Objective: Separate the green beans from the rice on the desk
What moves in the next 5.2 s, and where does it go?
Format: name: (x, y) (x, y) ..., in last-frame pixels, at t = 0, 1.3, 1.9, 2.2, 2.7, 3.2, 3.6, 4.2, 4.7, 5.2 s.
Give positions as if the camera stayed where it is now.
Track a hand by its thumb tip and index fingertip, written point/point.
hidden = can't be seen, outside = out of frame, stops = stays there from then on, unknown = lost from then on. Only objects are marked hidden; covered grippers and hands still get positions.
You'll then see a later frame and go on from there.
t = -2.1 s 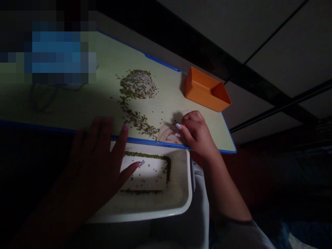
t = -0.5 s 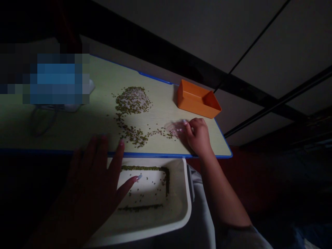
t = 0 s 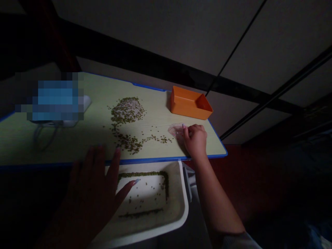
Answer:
clear pink plastic protractor: (177, 131) (165, 141) (168, 139) (166, 145) (167, 142) (178, 139) (180, 142) (179, 146) (174, 146) (176, 144)
left hand: (130, 179)/(121, 150) (128, 175)/(116, 150) (132, 176)/(113, 150) (130, 176)/(113, 149) (129, 173)/(113, 147) (132, 170)/(116, 145) (134, 169)/(118, 145) (131, 170)/(114, 146) (130, 169)/(116, 145) (127, 169)/(115, 145)
right hand: (184, 127)/(184, 135) (171, 132)/(174, 142) (173, 132)/(175, 141) (169, 136)/(175, 145) (173, 131)/(178, 143) (183, 131)/(189, 141) (182, 135)/(189, 143) (179, 136)/(187, 145) (174, 138)/(181, 145) (177, 136)/(186, 144)

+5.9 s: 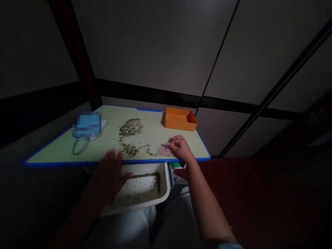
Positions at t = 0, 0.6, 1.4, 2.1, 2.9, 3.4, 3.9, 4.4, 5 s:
clear pink plastic protractor: (164, 150) (170, 143) (163, 147) (163, 151) (164, 146) (162, 151) stops
right hand: (166, 144)/(172, 150) (174, 138)/(176, 145) (165, 141)/(170, 147) (165, 144)/(171, 150) (167, 141)/(171, 148) (164, 143)/(169, 150) stops

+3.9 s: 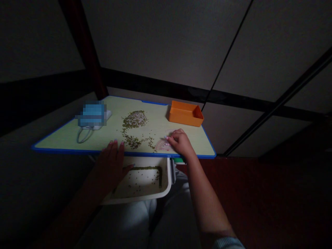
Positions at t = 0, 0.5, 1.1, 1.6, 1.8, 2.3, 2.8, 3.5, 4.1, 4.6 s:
clear pink plastic protractor: (163, 145) (164, 145) (166, 146) (164, 146) (165, 144) (166, 141) (165, 141) (157, 123) (153, 134) (154, 125)
right hand: (167, 138)/(172, 144) (167, 138)/(174, 145) (166, 139)/(173, 146) (165, 139)/(172, 146) (166, 137)/(173, 144) (169, 136)/(174, 143) (171, 135)/(174, 143) (162, 116)/(165, 123) (149, 129)/(157, 133) (156, 120)/(160, 126)

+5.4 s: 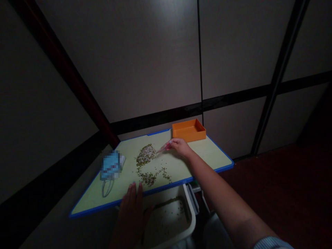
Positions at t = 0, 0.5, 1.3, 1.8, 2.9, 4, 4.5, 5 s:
clear pink plastic protractor: (162, 149) (166, 151) (167, 144) (178, 169) (179, 171) (179, 172) (180, 168) (180, 172)
right hand: (166, 142)/(167, 146) (167, 147)/(167, 141) (166, 145)/(169, 144) (171, 170)/(176, 167) (170, 174)/(177, 170) (169, 176)/(175, 171) (171, 170)/(178, 167) (172, 174)/(178, 170)

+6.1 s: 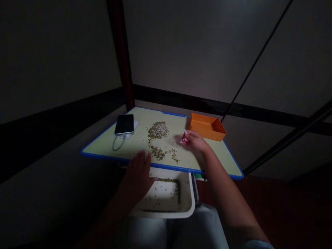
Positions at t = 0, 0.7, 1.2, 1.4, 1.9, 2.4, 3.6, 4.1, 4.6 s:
clear pink plastic protractor: (181, 140) (129, 128) (165, 138) (183, 146) (185, 146) (186, 148) (207, 145) (190, 146) (184, 138)
right hand: (182, 132)/(185, 140) (124, 120)/(129, 129) (166, 129)/(170, 136) (185, 140)/(190, 147) (194, 140)/(194, 149) (193, 141)/(193, 150) (217, 141)/(208, 148) (190, 143)/(192, 144) (184, 134)/(186, 135)

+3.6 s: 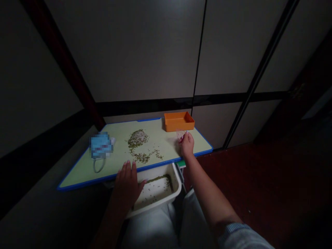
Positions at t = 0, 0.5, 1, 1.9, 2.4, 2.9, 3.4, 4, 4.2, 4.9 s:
clear pink plastic protractor: (181, 136) (169, 143) (162, 138) (139, 138) (143, 140) (148, 144) (152, 133) (153, 134) (151, 137) (154, 146)
left hand: (144, 179)/(135, 164) (141, 178)/(131, 162) (141, 181)/(133, 165) (138, 186)/(133, 167) (140, 184)/(134, 166) stops
right hand: (187, 130)/(183, 138) (168, 140)/(171, 141) (161, 134)/(164, 135) (134, 135)/(137, 136) (139, 138)/(141, 138) (144, 143)/(147, 142) (152, 131)/(154, 132) (152, 133)/(154, 133) (149, 136)/(151, 137) (149, 143)/(153, 144)

